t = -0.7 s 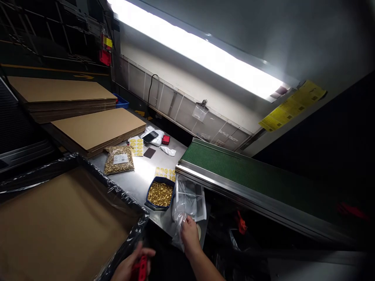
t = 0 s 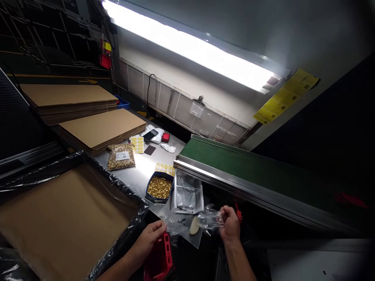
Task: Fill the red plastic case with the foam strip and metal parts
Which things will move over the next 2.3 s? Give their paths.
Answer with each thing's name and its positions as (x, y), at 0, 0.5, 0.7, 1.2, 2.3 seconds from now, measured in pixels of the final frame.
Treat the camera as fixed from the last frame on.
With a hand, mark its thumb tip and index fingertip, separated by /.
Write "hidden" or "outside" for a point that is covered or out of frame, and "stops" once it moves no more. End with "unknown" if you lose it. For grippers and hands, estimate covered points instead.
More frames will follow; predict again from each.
red plastic case: (158, 258) (168, 265) (160, 263) (155, 280) hidden
clear plastic bag: (199, 222) (187, 246) (187, 237) (169, 245) outside
left hand: (169, 224)/(163, 236) (174, 231)/(167, 243) (166, 226)/(164, 242) (168, 237)/(168, 248) unknown
right hand: (224, 205)/(224, 213) (184, 228)/(185, 234) (194, 215)/(196, 226) (171, 241)/(168, 244) outside

